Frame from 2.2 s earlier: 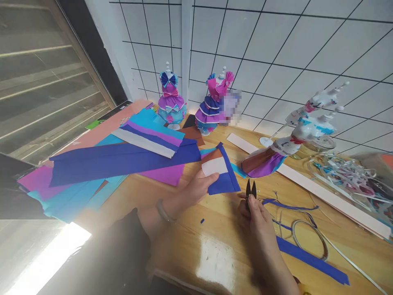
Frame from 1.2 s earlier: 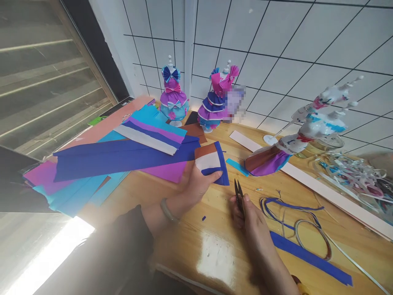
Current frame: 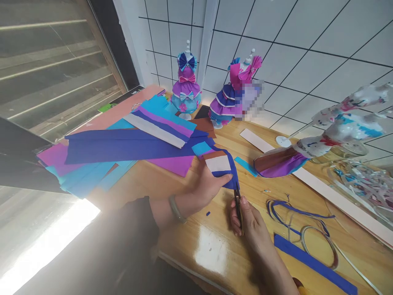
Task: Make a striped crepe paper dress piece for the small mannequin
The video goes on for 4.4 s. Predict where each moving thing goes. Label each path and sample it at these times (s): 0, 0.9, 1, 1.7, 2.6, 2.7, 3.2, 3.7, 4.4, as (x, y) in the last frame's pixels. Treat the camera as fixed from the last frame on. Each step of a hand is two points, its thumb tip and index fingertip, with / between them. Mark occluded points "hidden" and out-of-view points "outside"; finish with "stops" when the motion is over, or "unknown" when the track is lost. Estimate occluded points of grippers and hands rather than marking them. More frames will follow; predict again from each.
left hand: (234, 175)/(226, 160) (232, 175)/(224, 158) (232, 175)/(224, 158) (232, 175)/(225, 160) (235, 177)/(229, 163) (235, 178)/(229, 164) (236, 180)/(230, 165) (236, 179)/(230, 165) (239, 183)/(234, 169)

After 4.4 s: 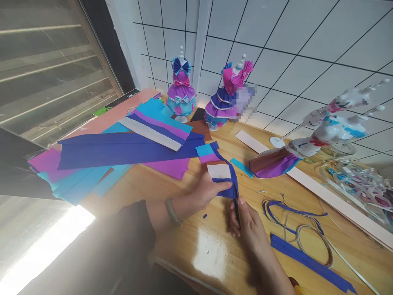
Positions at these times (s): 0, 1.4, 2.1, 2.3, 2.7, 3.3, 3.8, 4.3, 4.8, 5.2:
striped crepe paper piece with blue edging: (219, 168) (220, 170) (219, 170) (220, 172) (220, 172) (220, 173) (220, 173) (220, 172) (223, 176) (223, 177)
left hand: (235, 185)/(229, 171) (237, 188)/(233, 175) (235, 183)/(231, 174) (236, 185)/(232, 176) (236, 186)/(232, 176) (236, 186)/(232, 177) (236, 184)/(234, 177) (238, 185)/(233, 178) (238, 190)/(234, 181) (239, 190)/(235, 183)
right hand: (238, 198)/(230, 209) (240, 198)/(232, 209) (239, 198)/(231, 211) (240, 198)/(235, 221) (240, 198)/(236, 222) (240, 198)/(235, 219) (240, 198)/(235, 218) (241, 199)/(235, 223) (242, 198)/(238, 222) (244, 198)/(239, 221)

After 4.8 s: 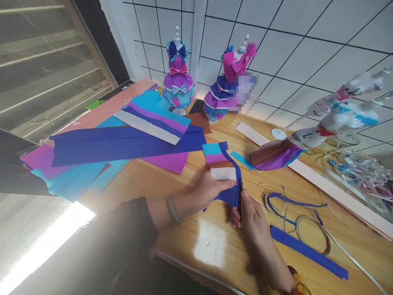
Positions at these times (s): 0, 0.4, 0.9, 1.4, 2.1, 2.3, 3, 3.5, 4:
striped crepe paper piece with blue edging: (223, 170) (223, 170) (223, 170) (224, 173) (224, 174) (224, 176) stops
left hand: (239, 183)/(235, 175) (240, 183)/(236, 177) (241, 184)/(236, 177) (221, 152)/(236, 163) (239, 179)/(235, 168) (240, 181)/(235, 171) (239, 181)/(234, 170) (240, 181)/(236, 174) (237, 177)/(233, 170)

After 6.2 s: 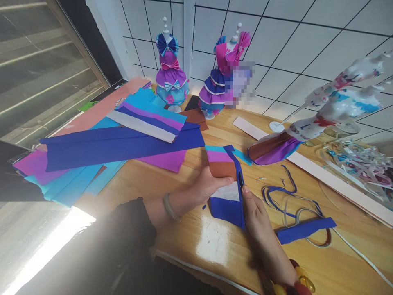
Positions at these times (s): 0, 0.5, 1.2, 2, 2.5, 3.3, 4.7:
striped crepe paper piece with blue edging: (225, 180) (225, 180) (225, 181) (224, 183) (226, 186) stops
right hand: (242, 187)/(229, 196) (242, 187)/(236, 204) (242, 187)/(234, 200) (242, 187)/(234, 203) (244, 187)/(233, 199) (243, 188)/(233, 197) (243, 188)/(228, 196)

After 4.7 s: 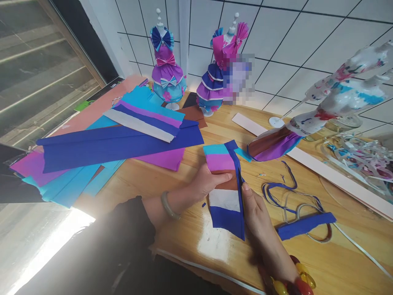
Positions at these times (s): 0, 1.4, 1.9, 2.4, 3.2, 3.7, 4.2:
right hand: (243, 186)/(228, 193) (242, 185)/(227, 188) (242, 185)/(229, 193) (242, 185)/(230, 195) (243, 185)/(235, 201) (244, 184)/(230, 194) (244, 184)/(229, 189)

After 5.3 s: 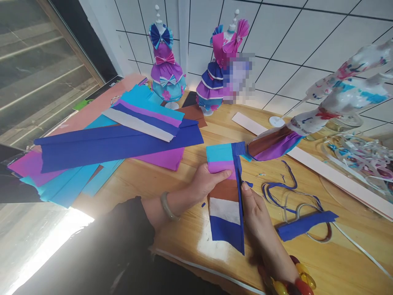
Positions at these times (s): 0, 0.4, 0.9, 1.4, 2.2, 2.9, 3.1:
left hand: (234, 172)/(233, 164) (234, 172)/(232, 164) (234, 172)/(232, 164) (235, 174)/(233, 164) (237, 177)/(235, 168) (238, 180)/(236, 172) (238, 181)/(237, 173)
right hand: (242, 185)/(228, 190) (242, 185)/(230, 194) (242, 184)/(228, 189) (242, 185)/(227, 191) (246, 185)/(240, 208) stops

